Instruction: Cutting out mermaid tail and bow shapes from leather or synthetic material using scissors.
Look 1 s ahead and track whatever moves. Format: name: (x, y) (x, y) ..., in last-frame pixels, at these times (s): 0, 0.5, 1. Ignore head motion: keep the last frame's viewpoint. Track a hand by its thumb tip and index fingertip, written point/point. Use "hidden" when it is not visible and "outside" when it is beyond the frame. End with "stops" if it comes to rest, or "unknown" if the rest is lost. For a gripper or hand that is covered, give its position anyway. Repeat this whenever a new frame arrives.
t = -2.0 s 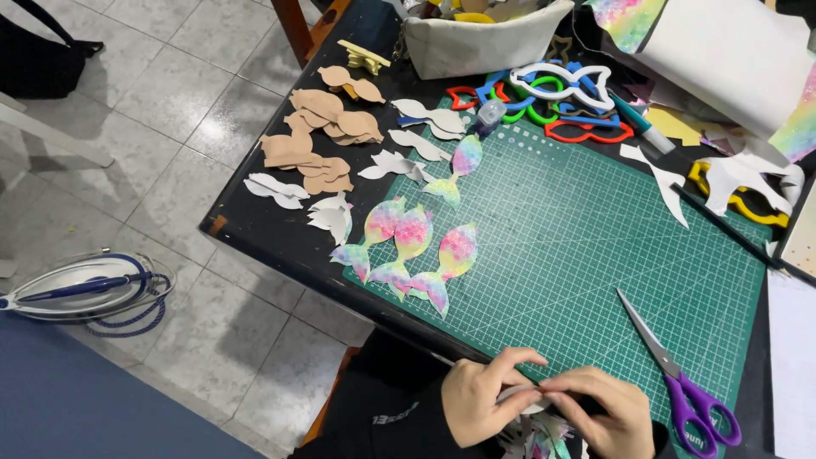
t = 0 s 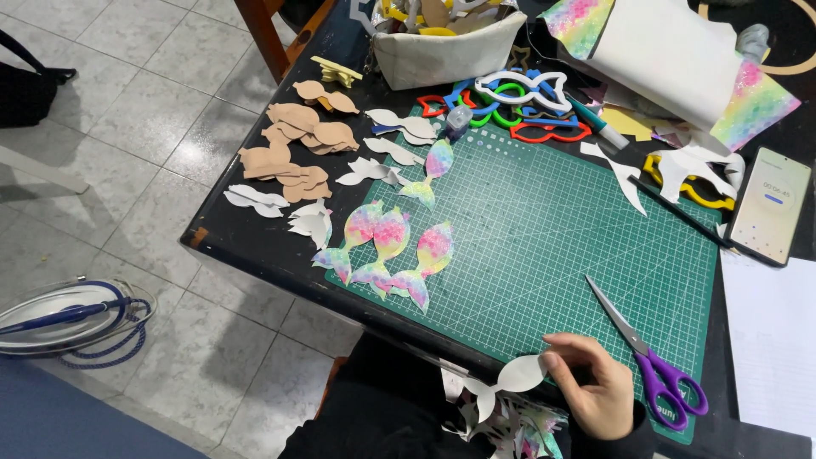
white mermaid tail cutout: (513, 379) (522, 367) (526, 366)
right hand: (546, 360)/(549, 337) (566, 352)/(572, 344) (566, 351)/(558, 343)

